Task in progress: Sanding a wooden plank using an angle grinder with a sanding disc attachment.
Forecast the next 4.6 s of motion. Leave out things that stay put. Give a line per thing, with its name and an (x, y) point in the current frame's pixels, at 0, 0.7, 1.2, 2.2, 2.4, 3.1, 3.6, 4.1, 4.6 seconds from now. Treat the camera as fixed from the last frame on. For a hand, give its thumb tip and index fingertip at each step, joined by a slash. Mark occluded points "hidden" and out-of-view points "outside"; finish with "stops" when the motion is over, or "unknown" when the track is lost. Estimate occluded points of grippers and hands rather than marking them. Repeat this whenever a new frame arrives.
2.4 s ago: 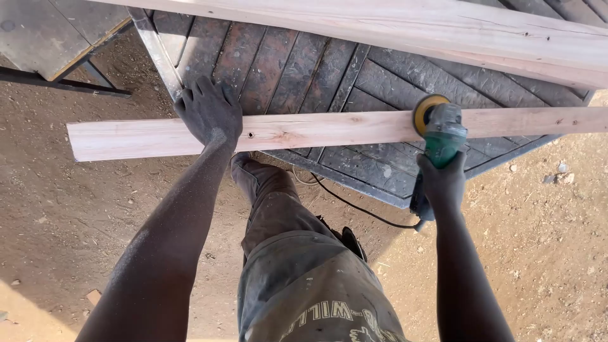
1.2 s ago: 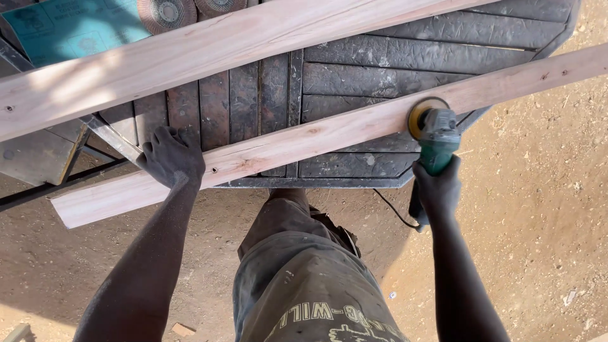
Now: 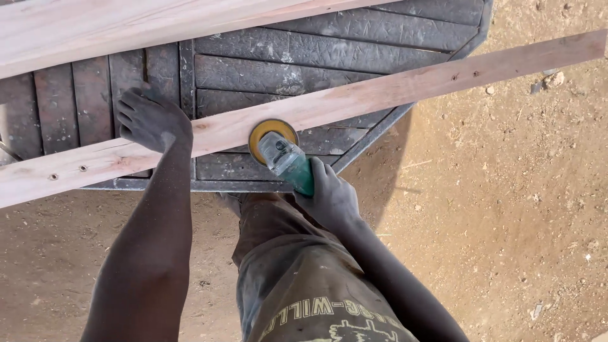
green angle grinder with yellow sanding disc: (293, 168) (398, 129) (418, 128) (443, 115) (414, 112) (485, 99) (384, 137) (486, 113) (438, 131)
long narrow wooden plank: (266, 119) (272, 120) (285, 116) (274, 117) (273, 118) (280, 115) (285, 115) stops
left hand: (146, 89)/(140, 96) (202, 82)/(184, 85) (223, 82)/(210, 90) (220, 81)/(205, 86) (222, 83)/(205, 85) (223, 79)/(207, 87) (228, 82)/(210, 86) stops
right hand: (295, 197)/(311, 161) (381, 144)/(408, 136) (403, 144)/(429, 135) (422, 126)/(453, 120) (394, 128)/(423, 121) (465, 110)/(489, 113) (382, 159)/(402, 132) (464, 121)/(493, 119) (425, 145)/(451, 134)

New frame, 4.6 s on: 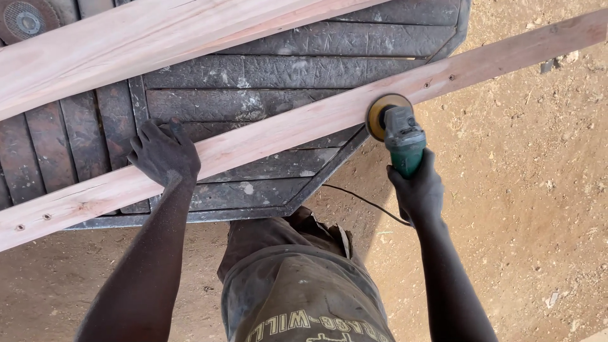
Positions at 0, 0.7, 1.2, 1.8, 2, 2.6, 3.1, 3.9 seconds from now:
green angle grinder with yellow sanding disc: (405, 154) (312, 174) (440, 129) (402, 139) (362, 161) (374, 171) (354, 176) (377, 179)
long narrow wooden plank: (247, 144) (247, 144) (245, 144) (238, 151) (216, 159) (134, 186) (170, 176) (175, 188)
left hand: (174, 120)/(159, 123) (171, 121)/(160, 126) (175, 119)/(160, 128) (246, 151)/(246, 118) (224, 153)/(226, 136) (138, 206)/(124, 173) (230, 124)/(226, 130) (237, 129)/(232, 140)
right hand: (390, 169)/(419, 155) (312, 199)/(329, 166) (416, 139)/(446, 136) (379, 151)/(410, 149) (344, 177)/(376, 165) (356, 185)/(386, 177) (334, 193)/(361, 184) (361, 195)/(388, 182)

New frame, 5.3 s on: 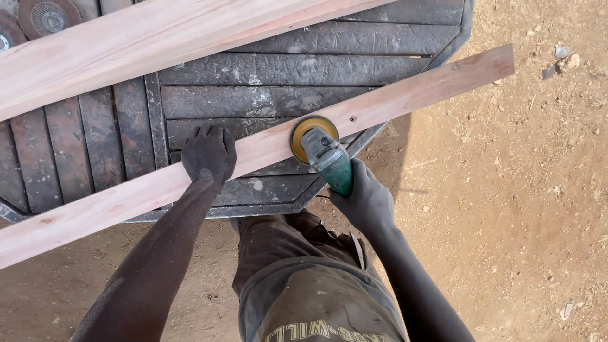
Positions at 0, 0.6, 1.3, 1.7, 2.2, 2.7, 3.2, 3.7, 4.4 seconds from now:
green angle grinder with yellow sanding disc: (333, 168) (415, 130) (429, 126) (296, 153) (399, 143) (403, 145) (450, 127) (498, 129) (442, 130)
long narrow wooden plank: (176, 183) (169, 183) (161, 186) (159, 186) (164, 183) (182, 183) (236, 168) (248, 167) (257, 165)
left hand: (226, 132)/(222, 138) (225, 130)/(222, 139) (220, 128)/(217, 137) (205, 125)/(199, 128) (229, 128)/(224, 135) (224, 126)/(220, 131) (330, 94)/(322, 105) (334, 104)/(327, 116) (336, 105)/(328, 115)
right hand: (332, 194)/(351, 166) (393, 141)/(424, 136) (406, 137)/(440, 133) (299, 178)/(316, 149) (377, 152)/(410, 150) (394, 164)/(419, 150) (440, 148)/(463, 131) (484, 143)/(507, 132) (441, 156)/(461, 126)

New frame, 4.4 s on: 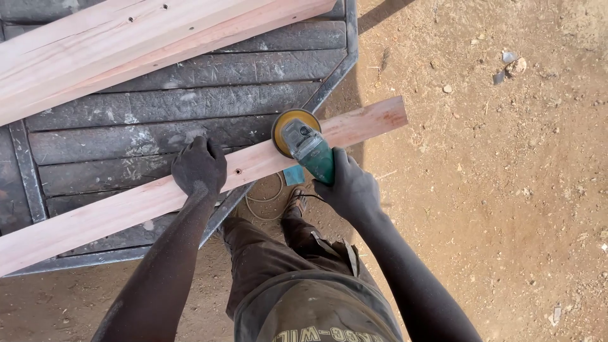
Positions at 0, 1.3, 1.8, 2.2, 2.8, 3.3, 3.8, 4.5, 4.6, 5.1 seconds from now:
green angle grinder with yellow sanding disc: (314, 159) (447, 147) (330, 170) (391, 165) (313, 192) (367, 177) (407, 169) (404, 163) (401, 166) (403, 170)
long narrow wooden plank: (114, 213) (112, 215) (115, 214) (106, 218) (108, 216) (109, 215) (118, 214) (127, 211) stops
right hand: (317, 185)/(334, 154) (426, 151)/(454, 152) (328, 196)/(349, 171) (375, 180)/(402, 171) (313, 219)/(330, 189) (354, 194)/(381, 182) (392, 180)/(417, 173) (389, 174)/(414, 170) (387, 178)/(410, 172) (388, 184)/(411, 178)

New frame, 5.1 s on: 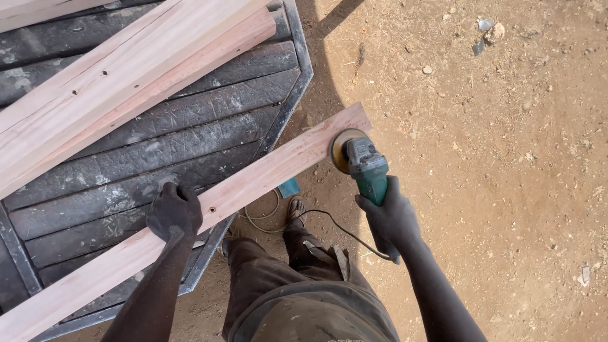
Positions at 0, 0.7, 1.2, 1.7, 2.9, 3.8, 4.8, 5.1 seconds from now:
green angle grinder with yellow sanding disc: (371, 181) (358, 172) (371, 156) (349, 161) (307, 172) (312, 186) (417, 156) (358, 176)
long narrow wooden plank: (109, 269) (110, 270) (101, 271) (96, 275) (99, 271) (97, 270) (103, 271) (97, 278)
right hand: (358, 198)/(382, 187) (344, 187)/(370, 178) (353, 165)/(380, 162) (335, 179)/(361, 165) (305, 198)/(323, 168) (315, 212)/(329, 179) (398, 167)/(429, 161) (344, 197)/(371, 180)

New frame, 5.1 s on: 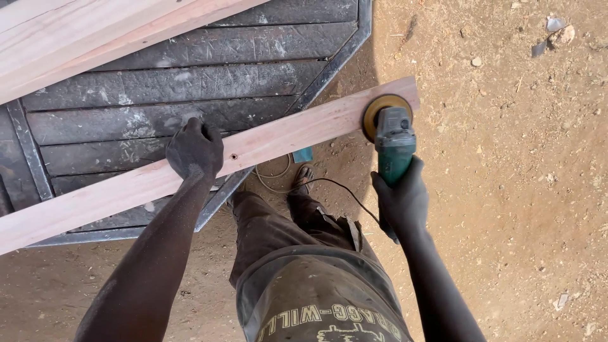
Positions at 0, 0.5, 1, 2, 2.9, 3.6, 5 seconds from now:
green angle grinder with yellow sanding disc: (394, 157) (402, 140) (358, 144) (376, 136) (338, 175) (220, 192) (284, 143)
long narrow wooden plank: (109, 199) (110, 196) (106, 197) (110, 194) (45, 225) (33, 228) (164, 169)
left hand: (209, 128)/(203, 135) (208, 126)/(204, 134) (208, 126)/(203, 133) (208, 125)/(203, 132) (125, 201)/(87, 164) (82, 226)/(71, 188) (179, 183)/(159, 138)
right hand: (375, 176)/(405, 164) (385, 158)/(416, 144) (347, 167)/(375, 146) (363, 157)/(391, 139) (318, 186)/(353, 177) (206, 215)/(238, 195) (266, 163)/(301, 148)

